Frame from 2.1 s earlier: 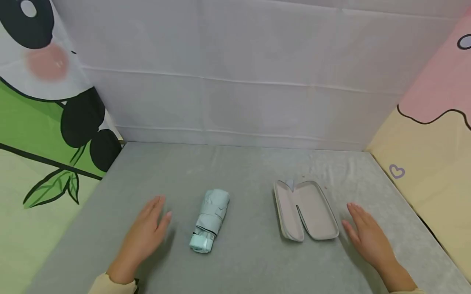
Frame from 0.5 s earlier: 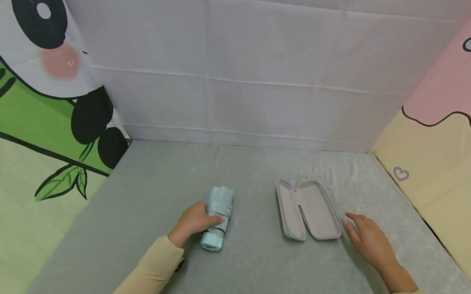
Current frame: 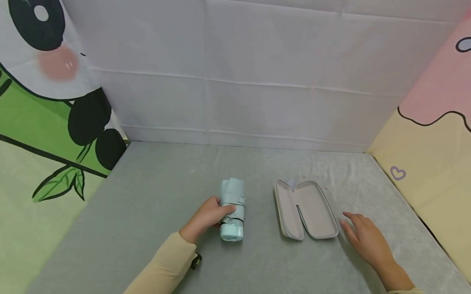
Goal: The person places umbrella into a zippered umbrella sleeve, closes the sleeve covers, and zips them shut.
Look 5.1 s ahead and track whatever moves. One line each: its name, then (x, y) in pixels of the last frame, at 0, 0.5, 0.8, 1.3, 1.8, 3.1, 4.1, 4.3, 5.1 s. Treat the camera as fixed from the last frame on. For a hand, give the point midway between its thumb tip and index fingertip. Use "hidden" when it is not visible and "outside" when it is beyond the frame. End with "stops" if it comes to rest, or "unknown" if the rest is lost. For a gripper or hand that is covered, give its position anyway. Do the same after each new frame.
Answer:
light blue folded umbrella: (233, 209) (245, 204) (250, 200) (262, 197) (274, 198) (295, 203) (286, 206) stops
left hand: (225, 208) (236, 202) (242, 199) (254, 195) (267, 198) (287, 203) (280, 208) (279, 209) (274, 200)

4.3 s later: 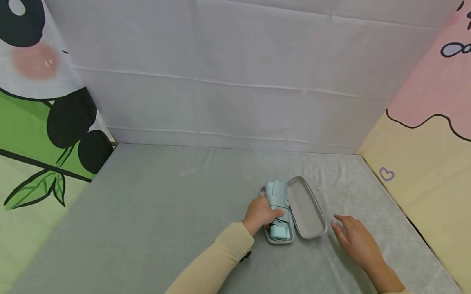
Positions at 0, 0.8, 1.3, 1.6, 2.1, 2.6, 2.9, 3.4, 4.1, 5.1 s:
beige zippered umbrella case: (293, 211) (293, 211) (293, 211) (293, 211) (293, 211) (294, 213) (293, 211) (290, 211) (282, 210) (281, 211)
left hand: (271, 213) (266, 203) (264, 203) (264, 203) (253, 195) (255, 198) stops
right hand: (326, 220) (326, 220) (326, 221) (326, 221) (323, 214) (316, 210) (311, 208) (302, 204) (289, 207) (283, 214)

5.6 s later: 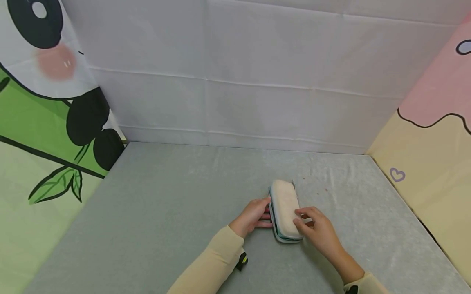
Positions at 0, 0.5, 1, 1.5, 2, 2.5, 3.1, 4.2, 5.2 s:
right hand: (287, 215) (285, 217) (285, 219) (285, 218) (286, 219) (297, 207) (295, 203) stops

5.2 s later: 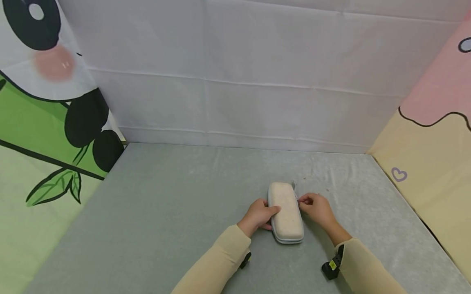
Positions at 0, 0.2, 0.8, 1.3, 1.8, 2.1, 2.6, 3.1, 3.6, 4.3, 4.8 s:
right hand: (293, 202) (293, 203) (293, 203) (293, 204) (293, 206) (293, 207) (294, 208) (294, 209) (294, 211) stops

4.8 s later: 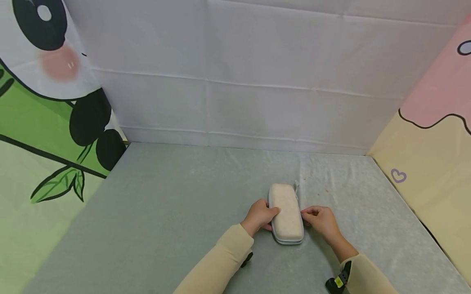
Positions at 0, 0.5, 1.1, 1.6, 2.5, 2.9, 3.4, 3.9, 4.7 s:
right hand: (294, 214) (294, 215) (296, 214) (296, 216) (296, 218) (294, 219) (295, 221) stops

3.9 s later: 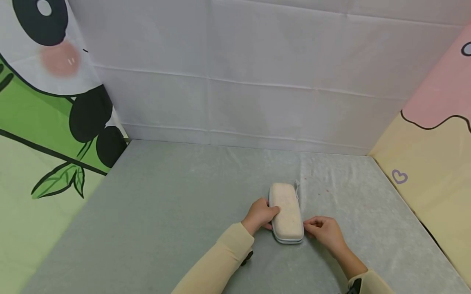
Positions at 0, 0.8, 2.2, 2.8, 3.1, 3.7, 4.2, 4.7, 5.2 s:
right hand: (296, 225) (296, 227) (297, 234) (297, 237) (297, 238) (298, 238) (298, 241) stops

